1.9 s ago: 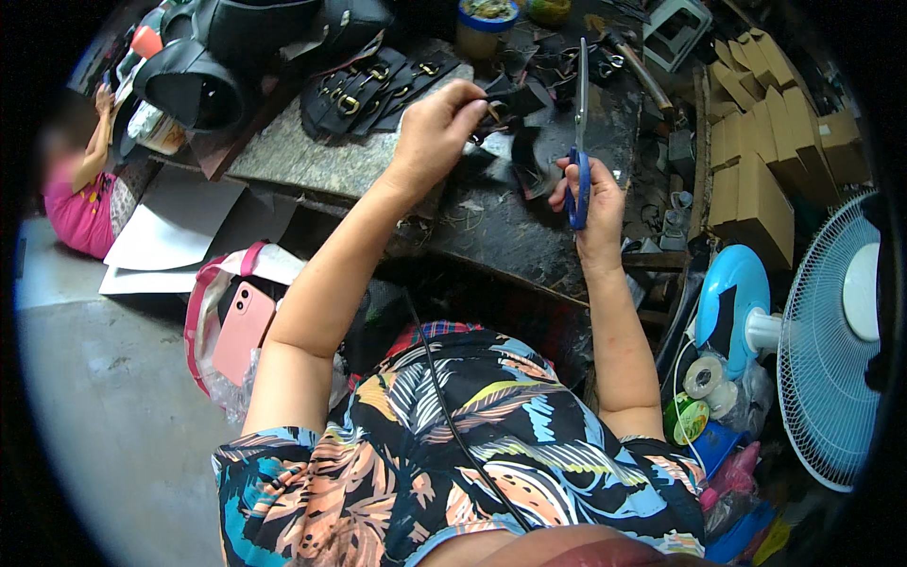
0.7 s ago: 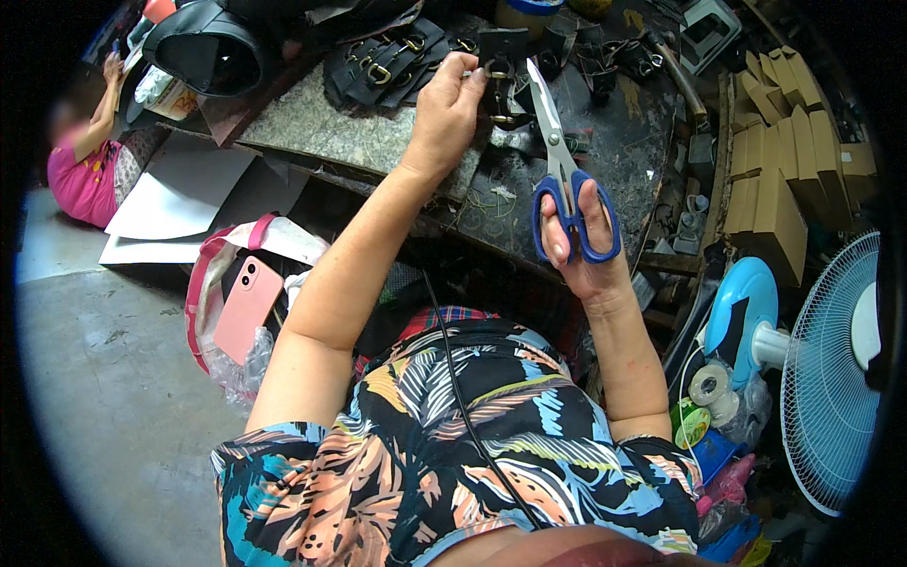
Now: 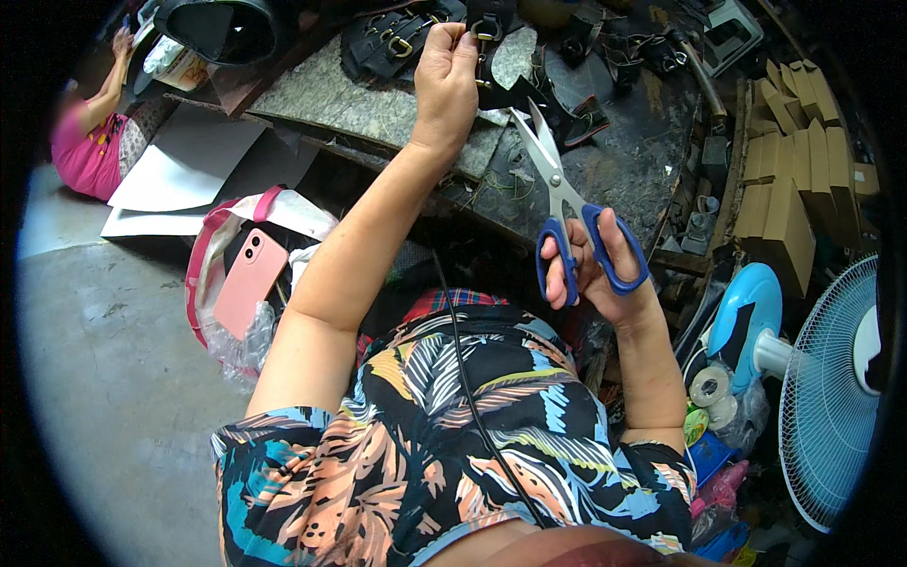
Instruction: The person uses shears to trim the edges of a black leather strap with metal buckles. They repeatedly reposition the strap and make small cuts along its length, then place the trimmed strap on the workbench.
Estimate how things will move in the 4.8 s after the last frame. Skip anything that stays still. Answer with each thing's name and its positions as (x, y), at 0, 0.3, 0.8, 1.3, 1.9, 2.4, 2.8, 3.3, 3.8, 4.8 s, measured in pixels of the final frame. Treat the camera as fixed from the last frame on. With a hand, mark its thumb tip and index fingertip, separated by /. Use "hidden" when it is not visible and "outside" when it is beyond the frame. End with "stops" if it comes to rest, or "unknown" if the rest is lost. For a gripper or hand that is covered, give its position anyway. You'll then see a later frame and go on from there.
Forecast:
blue-handled shears: (563, 191) (562, 178) (574, 153) (556, 158) (595, 143) (601, 169) (583, 164) (590, 147) (530, 154) (553, 140)
black leather strap with buckles: (486, 54) (474, 62) (464, 63) (452, 53) (509, 92) (499, 112) (513, 107) (469, 120) (473, 120) (447, 121)
left hand: (468, 34)/(480, 32) (454, 45)/(472, 38) (439, 46)/(458, 34) (430, 38)/(439, 31) (488, 83)/(486, 72) (495, 113)/(510, 82) (494, 99)/(507, 90) (421, 91)/(434, 72) (423, 132)/(420, 115) (437, 113)/(430, 107)
right hand: (613, 202)/(547, 249) (600, 184)/(554, 237) (598, 158)/(576, 206) (597, 159)/(556, 218) (625, 149)/(585, 193) (603, 209)/(626, 196) (591, 209)/(619, 185) (595, 193)/(622, 175) (567, 198)/(584, 166) (586, 184)/(603, 155)

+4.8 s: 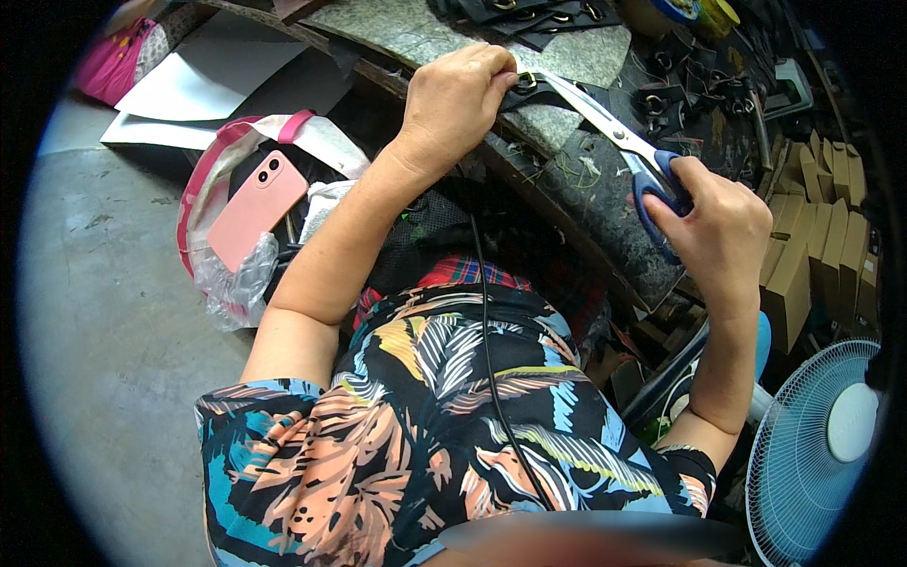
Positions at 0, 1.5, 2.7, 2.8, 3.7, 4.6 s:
blue-handled shears: (628, 142) (614, 169) (596, 149) (596, 149) (614, 167) (614, 166)
black leather strap with buckles: (524, 88) (557, 110) (557, 98) (556, 98) (571, 109) (573, 109)
left hand: (515, 76)/(508, 68) (518, 109)/(525, 99) (518, 67)/(513, 61) (518, 67)/(512, 61) (527, 94)/(521, 86) (520, 93)/(530, 84)
right hand: (648, 194)/(673, 173) (630, 218)/(655, 207) (617, 195)/(643, 175) (617, 195)/(643, 176) (637, 217)/(657, 191) (638, 219)/(660, 195)

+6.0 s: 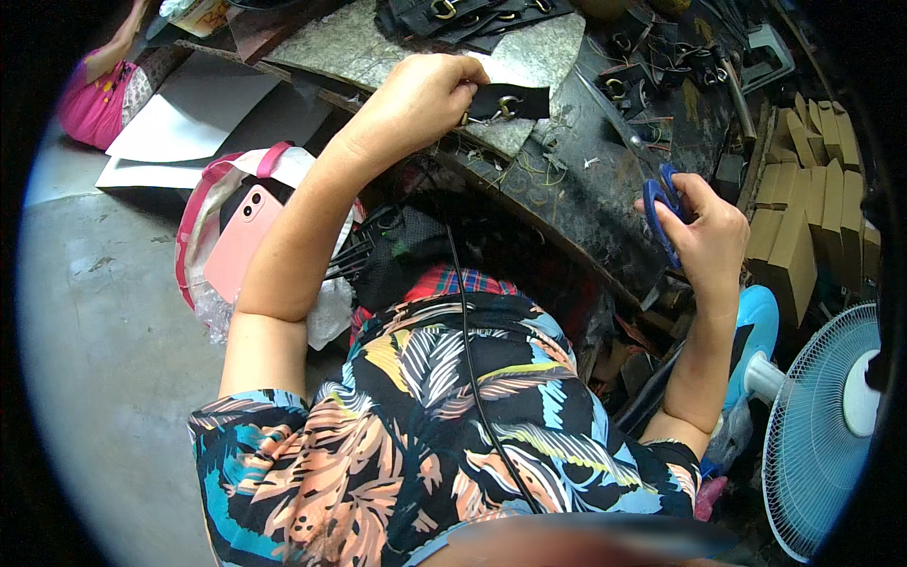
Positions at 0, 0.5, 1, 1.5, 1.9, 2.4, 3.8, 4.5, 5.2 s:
blue-handled shears: (641, 150) (613, 145) (622, 146) (601, 144) (597, 140) (599, 139) (718, 154) (673, 156) (598, 163)
black leather strap with buckles: (489, 103) (521, 84) (536, 82) (535, 83) (528, 79) (523, 84) (537, 6) hidden hidden
black leather strap with buckles: (653, 136) (653, 136) (653, 136) (653, 136) (653, 136) (653, 136) (653, 136) (624, 94) (492, 35)
left hand: (475, 81)/(483, 70) (496, 103)/(515, 75) (523, 100)/(532, 80) (531, 76)/(527, 69) (522, 59)/(514, 54) (520, 65)/(514, 59) (514, 29)/outside (578, 95)/(586, 76) (457, 23)/(476, 15)
right hand: (648, 203)/(671, 184) (636, 198)/(655, 175) (639, 196)/(661, 179) (615, 188)/(638, 173) (610, 190)/(638, 171) (605, 188)/(645, 172) (697, 172)/(681, 167) (657, 166)/(652, 161) (643, 204)/(554, 213)

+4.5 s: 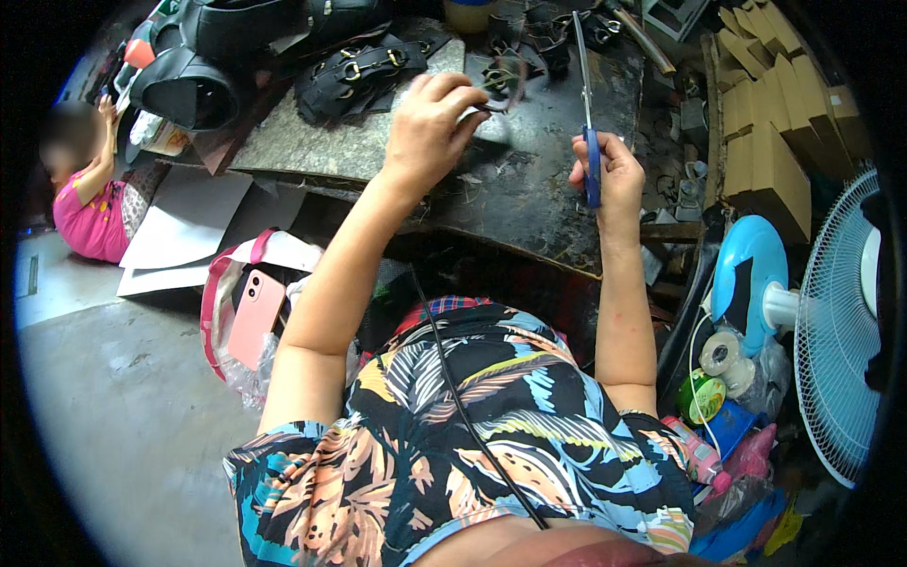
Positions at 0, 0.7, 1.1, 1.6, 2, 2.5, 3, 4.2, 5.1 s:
blue-handled shears: (590, 128) (504, 165) (478, 193) (486, 190) (528, 178) (517, 169) (526, 171) (521, 164) (520, 160)
black leather strap with buckles: (503, 96) (382, 98) (402, 95) (418, 113) (426, 128) (417, 113) (419, 145) (429, 134) (414, 140)
left hand: (478, 113)/(477, 94) (361, 95)/(374, 81) (383, 102)/(396, 85) (401, 117)/(411, 102) (414, 147)/(423, 137) (421, 140)/(415, 122) (402, 127)/(393, 125) (425, 127)/(430, 114) (403, 114)/(401, 108)
right hand: (577, 143)/(573, 141) (550, 184)/(489, 222) (502, 219)/(479, 239) (501, 206)/(493, 237) (527, 210)/(534, 221) (527, 197)/(537, 200) (531, 201)/(538, 198) (548, 203)/(568, 184) (545, 198)/(566, 177)

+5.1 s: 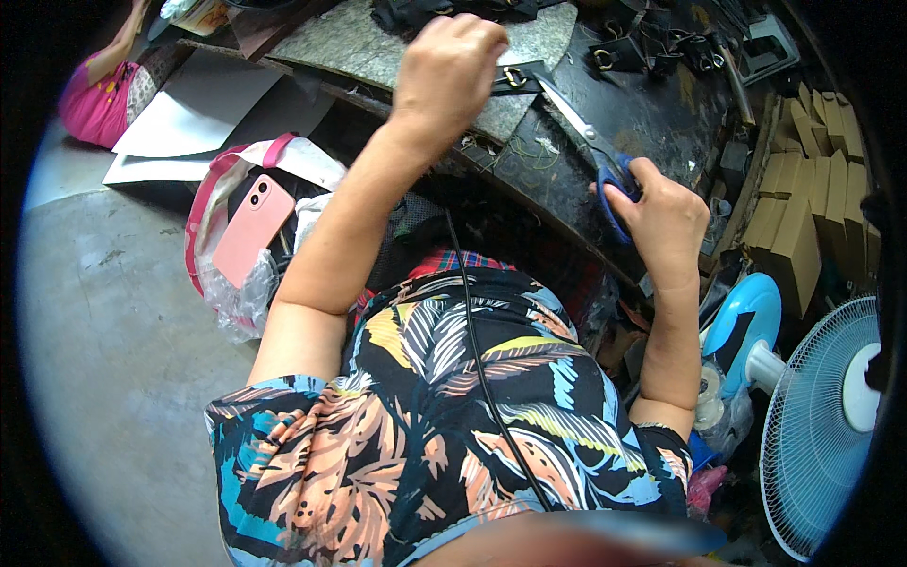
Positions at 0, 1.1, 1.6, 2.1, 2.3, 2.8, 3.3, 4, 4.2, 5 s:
blue-handled shears: (595, 142) (564, 115) (607, 106) (587, 121) (586, 122) (577, 123) (613, 129) (594, 135) stops
black leather strap with buckles: (502, 81) (523, 77) (522, 80) (520, 82) (521, 81) (526, 80) (521, 82) (533, 91) stops
left hand: (500, 50)/(499, 43) (475, 69)/(469, 62) (497, 90)/(489, 72) (477, 75)/(471, 61) (486, 89)/(489, 65) (485, 76)/(481, 68) (481, 86)/(469, 66) (483, 90)/(490, 59) (483, 89)/(497, 59) (481, 78)/(488, 70)
right hand: (608, 188)/(636, 176) (598, 164)/(619, 140) (630, 152)/(655, 130) (628, 168)/(643, 140) (628, 171)/(645, 142) (611, 171)/(632, 143) (629, 173)/(650, 152) (618, 180)/(637, 159) (612, 185)/(635, 164) (616, 187)/(630, 153)

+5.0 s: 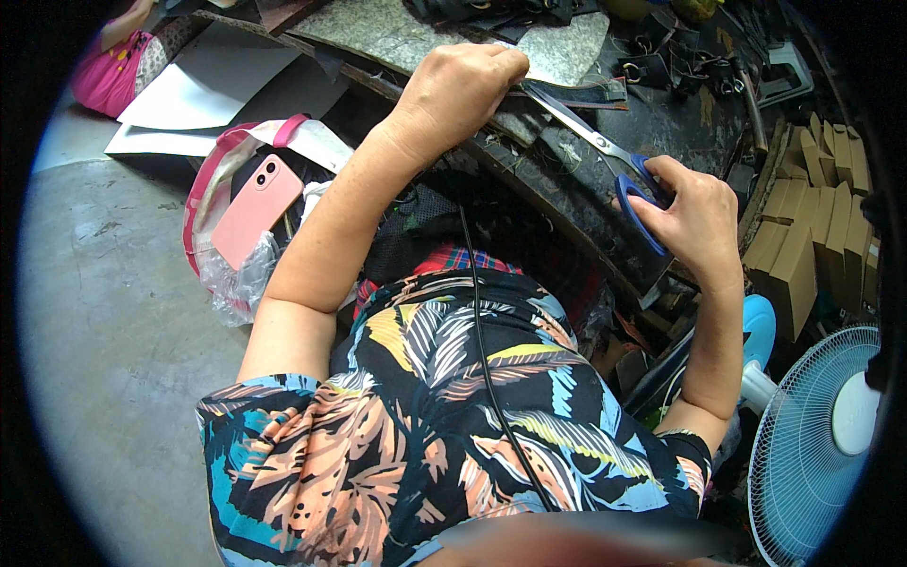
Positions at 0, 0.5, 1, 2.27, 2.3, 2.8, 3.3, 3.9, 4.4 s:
blue-handled shears: (611, 149) (613, 146) (595, 148) (670, 157) (667, 155) (626, 150) (608, 149) (619, 159) (624, 176)
black leather strap with buckles: (561, 95) (562, 102) (564, 101) (539, 34) (526, 36) (499, 74) (529, 86) (550, 99) (555, 105)
left hand: (508, 76)/(516, 70) (509, 69)/(515, 62) (512, 74)/(518, 66) (494, 66)/(528, 45) (494, 64)/(525, 42) (470, 74)/(477, 61) (503, 104)/(514, 97) (541, 77)/(550, 71) (551, 94)/(553, 84)
right hand: (632, 200)/(649, 168) (633, 198)/(654, 172) (606, 196)/(639, 183) (676, 211)/(685, 196) (675, 208)/(684, 192) (632, 196)/(653, 178) (620, 196)/(644, 183) (635, 210)/(660, 190) (636, 226)/(660, 202)

